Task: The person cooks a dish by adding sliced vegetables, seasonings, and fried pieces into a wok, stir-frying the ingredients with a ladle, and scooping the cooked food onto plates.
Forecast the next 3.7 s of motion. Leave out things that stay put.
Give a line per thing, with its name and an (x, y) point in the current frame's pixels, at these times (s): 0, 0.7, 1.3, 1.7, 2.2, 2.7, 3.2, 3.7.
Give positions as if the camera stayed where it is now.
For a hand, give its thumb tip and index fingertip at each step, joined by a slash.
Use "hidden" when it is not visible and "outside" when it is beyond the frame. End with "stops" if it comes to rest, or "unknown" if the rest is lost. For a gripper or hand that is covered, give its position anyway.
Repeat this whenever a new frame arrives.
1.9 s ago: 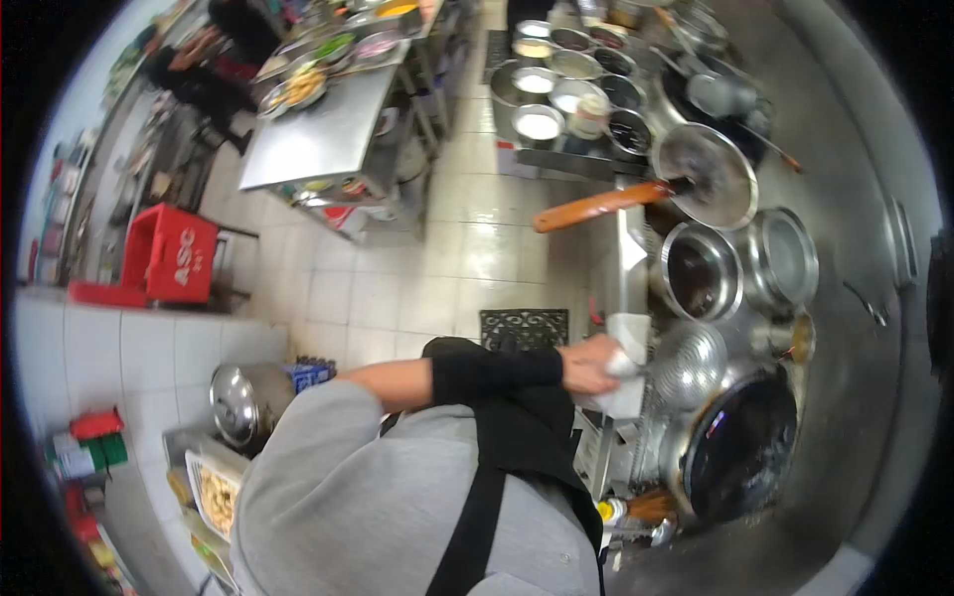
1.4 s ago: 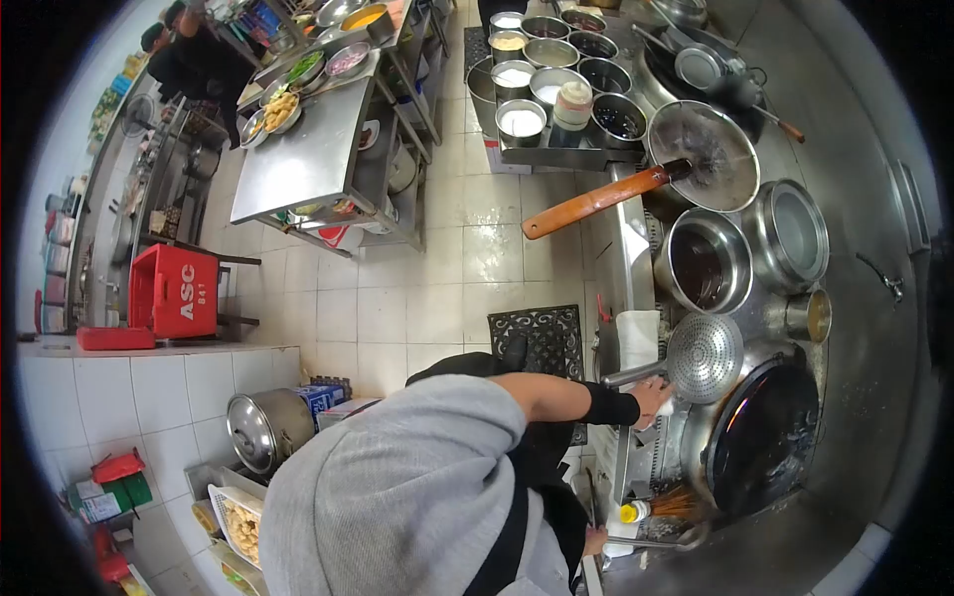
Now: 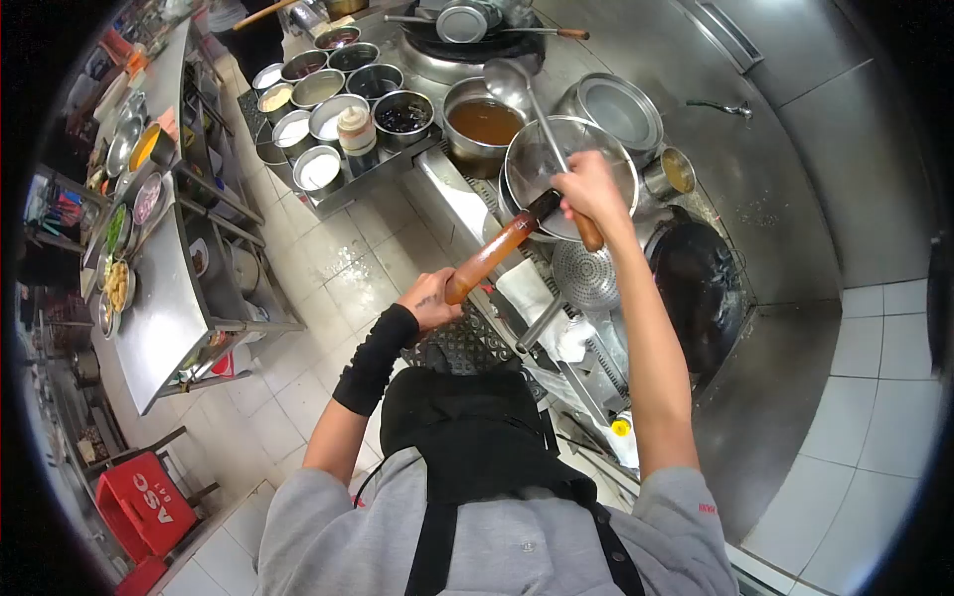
steel ladle with wooden handle: (546, 134) (541, 133) (730, 334) (730, 395) (714, 422) (714, 423) (582, 405) (282, 132)
large mesh strainer with wooden handle: (546, 204) (533, 222) stops
left hand: (456, 306)/(457, 279) (468, 351)/(485, 307) (551, 422)/(557, 421) (560, 422)/(562, 421) (545, 428)/(544, 425) (469, 452)/(484, 445) (341, 412)/(344, 391) (243, 353)/(245, 337)
right hand: (562, 183)/(563, 187) (552, 171)/(553, 177) (705, 364)/(701, 365) (686, 432)/(690, 423) (664, 451)/(671, 445) (671, 466)/(683, 456) (539, 424)/(537, 428) (292, 177)/(295, 166)

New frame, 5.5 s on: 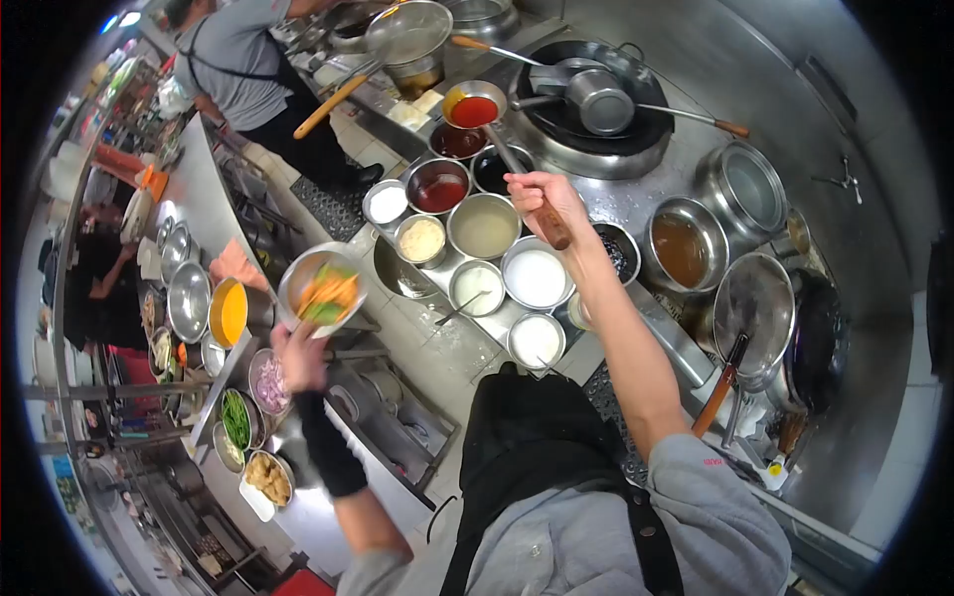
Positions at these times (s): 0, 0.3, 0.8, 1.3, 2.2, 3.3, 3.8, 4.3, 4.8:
steel ladle with wooden handle: (504, 152) (596, 167) (851, 398) (834, 419) (840, 429) (835, 433) (837, 433) (840, 423) (847, 396)
small shallow steel bowl: (324, 291) (504, 133) (791, 278) (832, 376) (845, 334) (304, 456) stops
left hand: (313, 332)/(306, 320) (488, 147)/(471, 140) (774, 268)/(768, 256) (827, 364)/(825, 355) (843, 346)/(844, 339) (429, 495)/(430, 483) (678, 458)/(676, 459) (721, 459)/(723, 455) (712, 457)/(707, 454)
right hand: (518, 175)/(522, 179) (621, 204)/(602, 201) (838, 430)/(835, 421) (821, 435)/(821, 434) (822, 470)/(833, 454) (813, 466)/(817, 459) (821, 468)/(824, 459) (832, 460)/(833, 449) (830, 446)/(833, 433)

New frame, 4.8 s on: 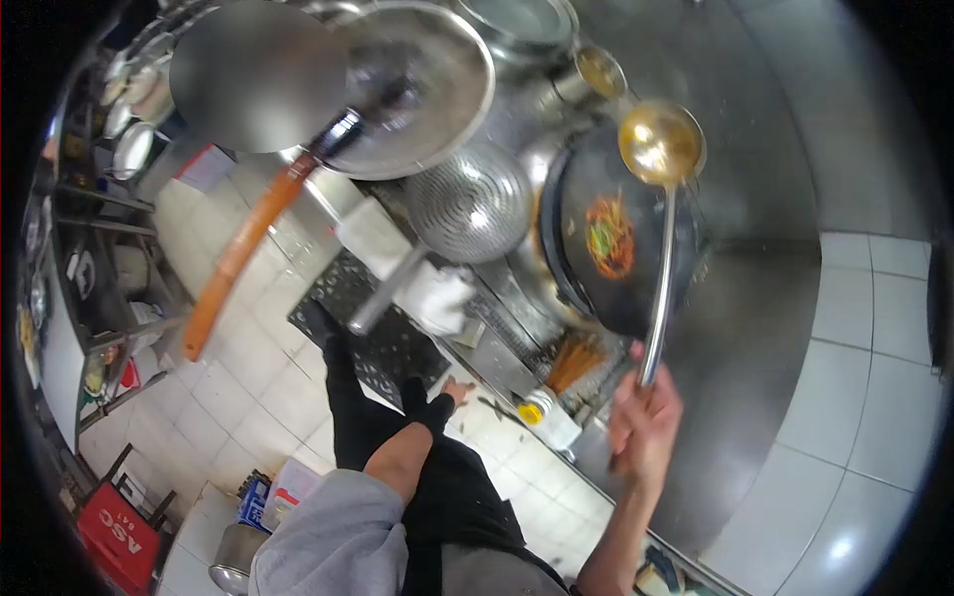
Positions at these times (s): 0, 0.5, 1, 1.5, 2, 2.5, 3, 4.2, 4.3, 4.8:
steel ladle with wooden handle: (665, 268) outside outside (532, 149) hidden hidden hidden hidden hidden hidden
left hand: (457, 378)/(455, 374) (235, 435)/(234, 429) (202, 427)/(207, 420) (223, 456)/(218, 445) (77, 381)/(80, 376) unknown
right hand: (619, 384)/(632, 355) (525, 28)/(514, 28) (535, 29)/(536, 33) (529, 176)/(535, 190) unknown

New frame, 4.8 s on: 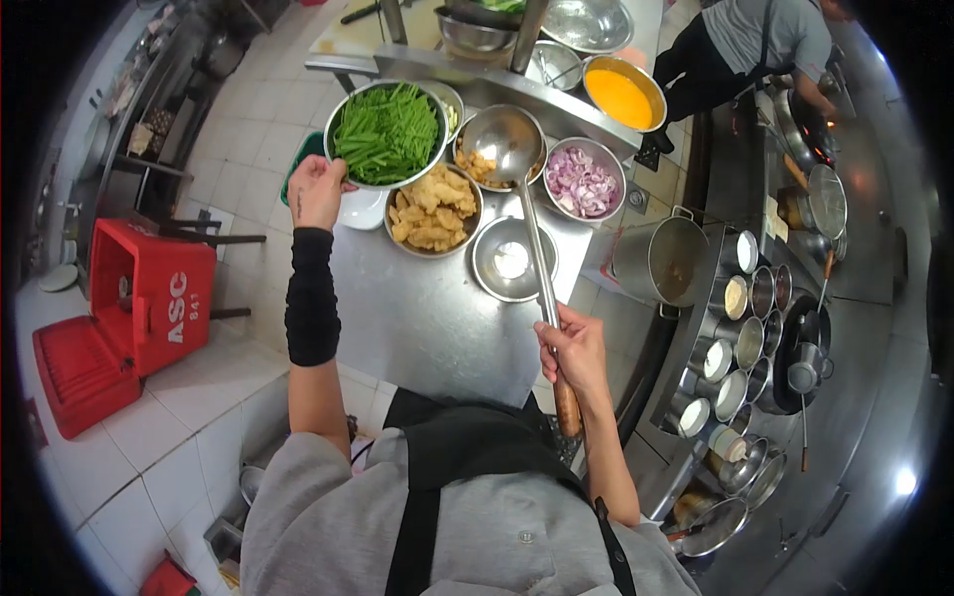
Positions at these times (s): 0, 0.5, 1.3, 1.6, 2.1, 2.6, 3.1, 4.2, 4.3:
steel ladle with wooden handle: (537, 253) (565, 238) (598, 216) (497, 183) (527, 157) (560, 210) (619, 237) (605, 321) (602, 319)
steel bowl of green vegetable strips: (386, 134) (397, 129) (506, 137) stops
left hand: (339, 162)/(336, 171) (346, 156)/(342, 166) (446, 123)/(442, 123) (373, 114)/(366, 106) (424, 135)/(427, 120) (428, 139)/(427, 122) (418, 117)/(410, 103) (426, 101)/(404, 99) (474, 115)/(453, 101)
right hand: (539, 325)/(533, 316) (579, 325)/(562, 302) (600, 324)/(590, 294) (518, 275)/(508, 253) (542, 258)/(530, 232) (564, 293)/(551, 270) (602, 335)/(593, 303) (597, 405)/(588, 377) (593, 409)/(585, 382)

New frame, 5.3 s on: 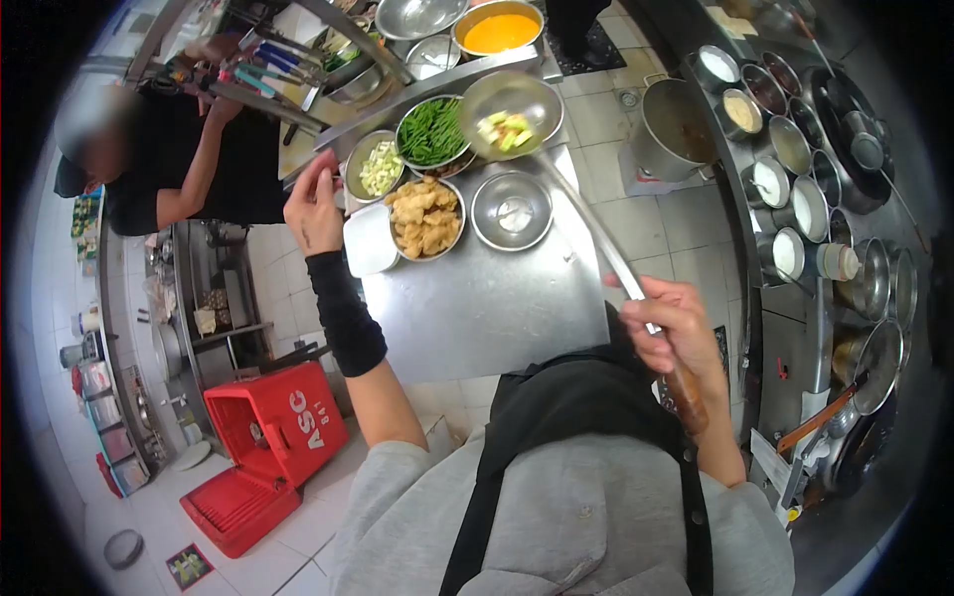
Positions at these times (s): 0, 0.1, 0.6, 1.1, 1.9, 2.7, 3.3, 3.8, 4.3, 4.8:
steel ladle with wooden handle: (593, 226) (618, 212) (886, 350) (866, 487) (849, 524) (920, 352) (926, 363) (924, 350) (923, 342) (905, 307)
small metal seasoning spoon: hidden hidden hidden hidden hidden (779, 270) (779, 270) (779, 270) (788, 237) (791, 232)
left hand: (331, 172)/(335, 160) (340, 219)/(344, 212) (542, 313)/(539, 315) (642, 393)/(634, 380) (720, 425)/(714, 411) (766, 267)/(760, 260) (787, 199)/(785, 201) (792, 206)/(789, 204) stops
right hand: (633, 305)/(614, 284) (659, 300)/(639, 277) (871, 393)/(868, 369) (853, 498)/(852, 496) (834, 525)/(834, 524) (916, 360)/(913, 362) (923, 366)/(922, 365) (921, 356)/(921, 361) (917, 356)/(914, 360) (896, 358)/(902, 340)

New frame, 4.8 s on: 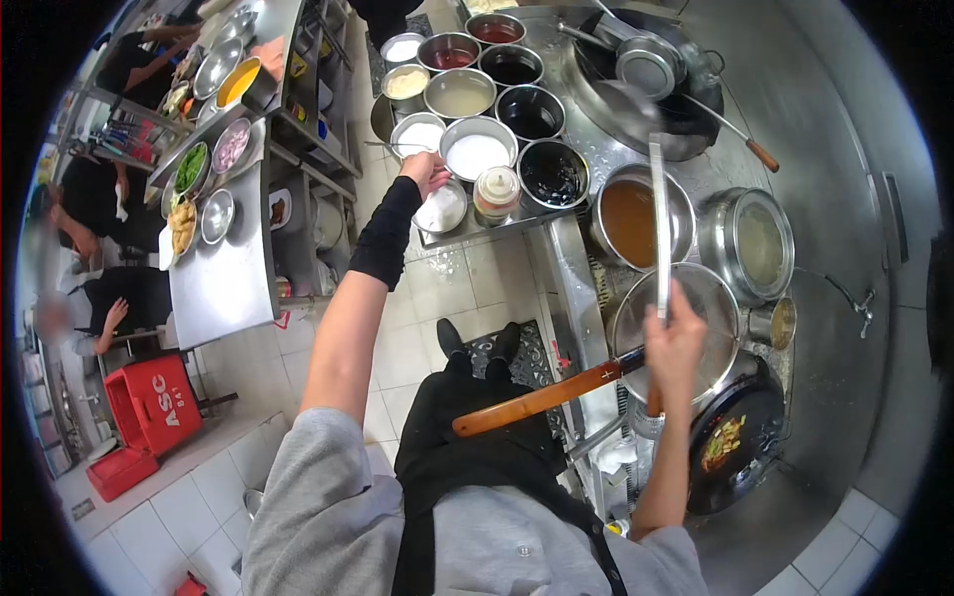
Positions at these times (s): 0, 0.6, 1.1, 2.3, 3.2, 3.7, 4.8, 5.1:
steel ladle with wooden handle: (660, 223) (522, 230) (514, 224) (521, 225) (511, 217) (499, 225) (507, 223) (560, 265)
small metal seasoning spoon: (444, 182) (447, 177) (463, 171) (454, 173) (450, 175) (454, 169) (441, 188) (433, 214)
left hand: (439, 157)/(444, 159) (443, 167)/(444, 163) (458, 177)/(456, 175) (443, 166)/(446, 163) (443, 161)/(447, 158) (444, 154)/(445, 153) (441, 161)/(447, 155) (415, 173)/(417, 151)
right hand: (658, 310)/(671, 280) (536, 296)/(541, 265) (530, 295)/(534, 272) (533, 300)/(539, 282) (522, 294)/(532, 264) (500, 285)/(499, 274) (515, 291)/(512, 273) (562, 360)/(553, 330)

